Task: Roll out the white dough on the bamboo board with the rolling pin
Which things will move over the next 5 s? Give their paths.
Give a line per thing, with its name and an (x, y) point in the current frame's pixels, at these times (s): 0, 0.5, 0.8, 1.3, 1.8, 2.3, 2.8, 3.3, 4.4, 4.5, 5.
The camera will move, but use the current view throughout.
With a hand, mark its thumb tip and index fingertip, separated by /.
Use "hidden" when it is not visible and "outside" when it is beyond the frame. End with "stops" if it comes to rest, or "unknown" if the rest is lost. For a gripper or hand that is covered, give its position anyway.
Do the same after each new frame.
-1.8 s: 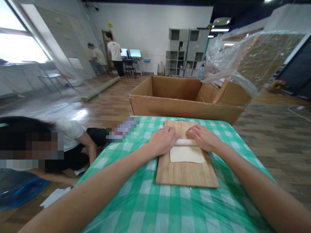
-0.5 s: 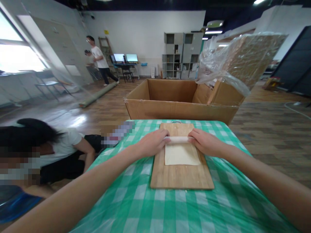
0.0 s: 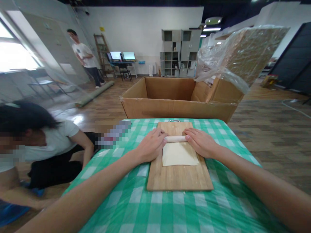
pale wooden rolling pin: (175, 139) (176, 141) (177, 143) (177, 140) (177, 147) (178, 137) (178, 149) (176, 143) (178, 164) (176, 170) (174, 187)
left hand: (166, 140)/(169, 138) (165, 151)/(169, 137) (165, 157)/(170, 141) (170, 147)/(168, 133) (169, 163)/(169, 145) (172, 135)/(169, 134) (174, 173)/(170, 146) (173, 150)/(169, 137) (175, 182)/(175, 152) (176, 196)/(175, 160) (163, 184)/(169, 166)
right hand: (187, 137)/(183, 136) (189, 144)/(183, 133) (188, 154)/(184, 136) (185, 145)/(182, 131) (192, 162)/(187, 143) (185, 133)/(182, 131) (192, 172)/(187, 147) (187, 150)/(184, 137) (184, 167)/(182, 147) (186, 182)/(182, 154) (198, 188)/(189, 177)

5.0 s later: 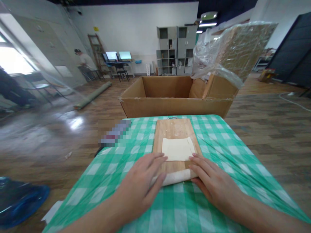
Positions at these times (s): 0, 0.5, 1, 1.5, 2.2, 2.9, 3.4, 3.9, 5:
pale wooden rolling pin: (173, 177) (204, 129) (198, 124) (180, 129) (173, 138) (204, 133) (203, 148) stops
white dough sheet: (178, 149) (178, 149) (181, 155) (170, 152) (170, 152) (171, 151) (172, 148) (171, 154) (171, 155)
left hand: (163, 175)/(168, 159) (176, 147)/(169, 138) (174, 152)/(170, 149) (155, 137)/(152, 137) (170, 130)/(171, 125) (165, 136)/(164, 135) (173, 134)/(170, 133) (173, 134)/(171, 135) (175, 137)/(171, 131)
right hand: (195, 178)/(187, 169) (210, 146)/(213, 146) (193, 134)/(199, 135) (185, 138)/(189, 140) (178, 135)/(180, 128) (208, 142)/(212, 145) (189, 132)/(193, 134) (172, 134)/(173, 137) (172, 135)/(173, 137)

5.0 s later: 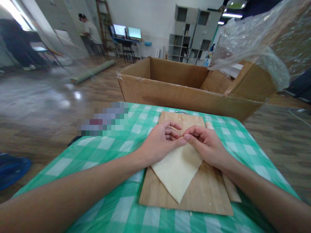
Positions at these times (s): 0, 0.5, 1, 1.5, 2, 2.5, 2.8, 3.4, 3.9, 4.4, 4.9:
left hand: (188, 141)/(181, 130) (186, 142)/(180, 132) (186, 140)/(179, 133) (188, 137)/(184, 135) (185, 136)/(186, 139) (186, 139)/(185, 136) (185, 137)/(184, 140) (187, 137)/(185, 141) (186, 134)/(183, 136) (185, 134)/(185, 139) (185, 137)/(180, 130)

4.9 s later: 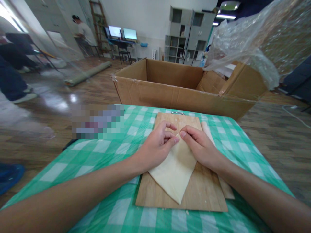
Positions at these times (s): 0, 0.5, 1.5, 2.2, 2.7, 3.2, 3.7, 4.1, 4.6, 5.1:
white dough sheet: (174, 168) (174, 164) (173, 165) (172, 162) (171, 164) (170, 163) (170, 163) (170, 164) (173, 159) (172, 159)
left hand: (181, 137)/(176, 131) (181, 137)/(178, 139) (178, 131)/(174, 142) (181, 135)/(178, 138) (182, 140)/(181, 141) (182, 138)/(178, 138) (183, 138)/(180, 140) (184, 141)/(180, 142) (180, 135)/(176, 135) (180, 134)/(176, 135)
right hand: (181, 133)/(182, 142) (181, 133)/(182, 143) (179, 137)/(183, 149) (182, 136)/(185, 147) (182, 137)/(184, 147) (181, 137)/(184, 148) (182, 135)/(185, 144) (183, 135)/(187, 147) (185, 131)/(189, 144) (185, 129)/(186, 140)

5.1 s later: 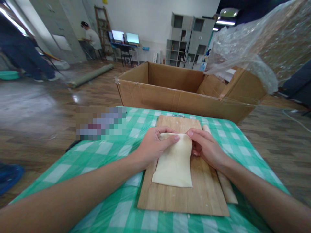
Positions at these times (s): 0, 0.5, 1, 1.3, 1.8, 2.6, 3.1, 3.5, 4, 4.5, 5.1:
white dough sheet: (174, 161) (174, 157) (176, 156) (179, 151) (184, 154) (183, 163) (177, 154) (180, 161) (180, 170) (182, 163) (184, 167)
left hand: (182, 137)/(178, 137) (180, 134)/(176, 135) (178, 133)/(175, 133) (177, 131)/(177, 131) (176, 129)/(179, 137) (180, 136)/(179, 145) (174, 128)/(178, 132) (183, 141)/(181, 146) (184, 142)/(177, 152) (184, 146)/(181, 149) (184, 147)/(181, 152)
right hand: (187, 132)/(188, 143) (188, 130)/(191, 142) (183, 136)/(184, 139) (185, 133)/(184, 136) (187, 132)/(184, 136) (181, 138)/(180, 140) (187, 132)/(182, 135) (187, 136)/(183, 141) (181, 143)/(181, 149) (181, 145)/(182, 147) (182, 158)/(182, 156)

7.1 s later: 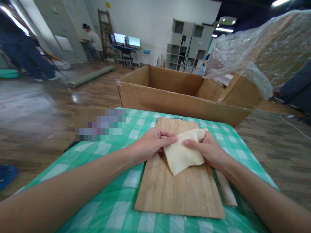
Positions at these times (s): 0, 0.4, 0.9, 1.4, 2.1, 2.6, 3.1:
white dough sheet: (184, 151) (184, 146) (184, 143) (189, 143) (196, 167) (197, 170) (198, 172)
left hand: (179, 140)/(178, 142) (179, 136)/(177, 138) (175, 131)/(177, 133) (182, 131)/(182, 132) (191, 147)/(188, 152) (194, 158)/(190, 163) (193, 158)/(187, 166)
right hand: (184, 144)/(183, 141) (185, 140)/(182, 136) (188, 134)/(185, 131) (191, 132)/(190, 133) (188, 146)/(193, 152) (188, 146)/(193, 154) (185, 147)/(191, 154)

